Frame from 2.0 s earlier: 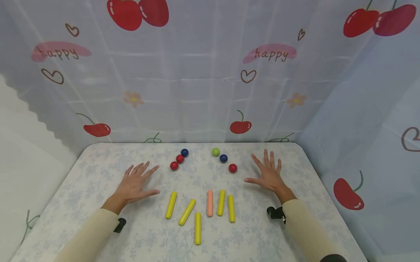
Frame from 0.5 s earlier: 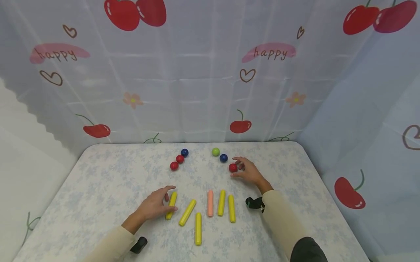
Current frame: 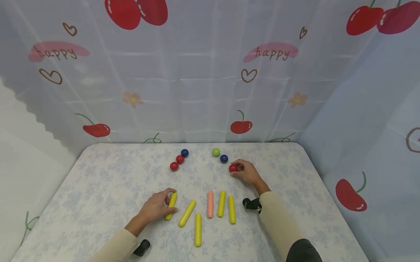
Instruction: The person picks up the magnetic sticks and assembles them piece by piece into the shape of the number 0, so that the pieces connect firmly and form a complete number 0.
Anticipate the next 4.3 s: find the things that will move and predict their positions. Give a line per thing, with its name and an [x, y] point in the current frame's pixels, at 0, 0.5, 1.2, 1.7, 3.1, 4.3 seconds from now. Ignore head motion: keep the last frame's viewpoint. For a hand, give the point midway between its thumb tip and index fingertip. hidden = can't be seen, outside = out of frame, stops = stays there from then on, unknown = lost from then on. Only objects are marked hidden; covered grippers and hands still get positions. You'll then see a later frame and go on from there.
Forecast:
yellow magnetic stick: [171, 205] [171, 202] [181, 188] [193, 173] [201, 164] [201, 164]
red magnetic ball: [233, 168] [233, 168] [234, 169] [233, 169] [231, 167] [215, 165]
left hand: [179, 202] [176, 200] [185, 188] [197, 174] [203, 165] [204, 165]
right hand: [233, 169] [233, 169] [233, 169] [233, 170] [230, 167] [215, 164]

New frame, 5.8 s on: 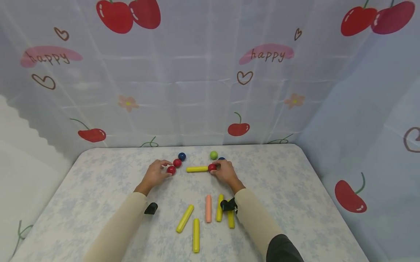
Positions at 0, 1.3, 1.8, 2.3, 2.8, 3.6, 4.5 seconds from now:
red magnetic ball: [171, 170] [181, 170] stops
yellow magnetic stick: [185, 218] [185, 218] [185, 218] [185, 218] [185, 218] [185, 218] [183, 210]
left hand: [173, 170] [186, 171] [186, 171] [182, 173] [190, 200] [193, 211] [189, 202]

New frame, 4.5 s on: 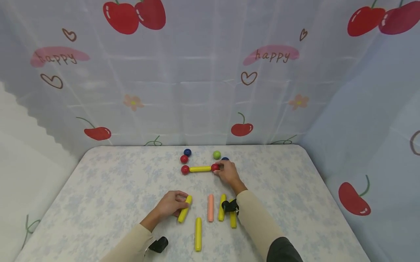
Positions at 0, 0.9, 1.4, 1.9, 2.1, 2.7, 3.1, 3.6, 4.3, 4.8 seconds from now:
yellow magnetic stick: [185, 209] [182, 188] [183, 184] stops
red magnetic ball: [184, 159] [184, 159] [184, 159] [184, 159] [184, 159] [184, 159] [184, 159] [184, 159] [177, 169] [177, 198]
left hand: [191, 201] [185, 180] [186, 178] [186, 179] [186, 180] [182, 169] [186, 157] [187, 158] [181, 170] [182, 200]

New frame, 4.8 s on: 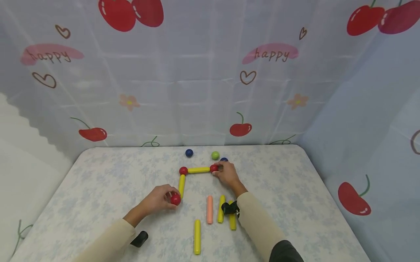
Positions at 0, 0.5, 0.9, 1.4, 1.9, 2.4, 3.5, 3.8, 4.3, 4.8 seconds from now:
yellow magnetic stick: [197, 237] [197, 237] [197, 237] [197, 237] [197, 237] [197, 237] [196, 236] [193, 236] [185, 230] [176, 224]
left hand: [181, 202] [184, 210] [186, 207] [186, 204] [187, 202] [188, 197] [204, 230] [202, 229] [191, 221] [180, 216]

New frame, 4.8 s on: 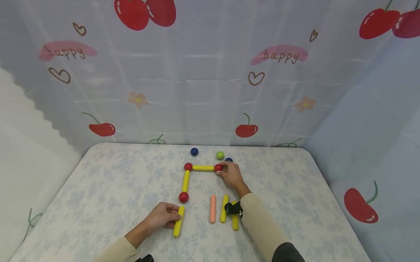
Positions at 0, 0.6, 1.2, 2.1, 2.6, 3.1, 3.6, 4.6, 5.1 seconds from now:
blue magnetic ball: [194, 151] [194, 151] [194, 151] [194, 151] [194, 151] [192, 152] [188, 156] [170, 244] [176, 241]
left hand: [183, 214] [183, 210] [180, 206] [191, 154] [198, 151] [195, 153] [191, 156] [175, 240] [180, 240]

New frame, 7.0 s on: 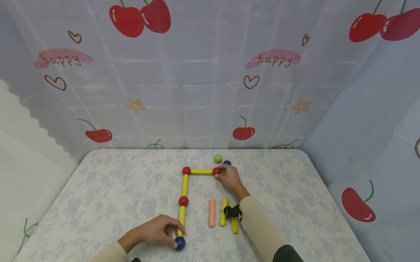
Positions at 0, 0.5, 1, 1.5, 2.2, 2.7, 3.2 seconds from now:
pink magnetic stick: [212, 213] [212, 213] [212, 213] [211, 213] [207, 208] [205, 223] [204, 240]
right hand: [218, 172] [218, 171] [216, 189] [209, 207] [203, 205] [200, 221] [199, 239]

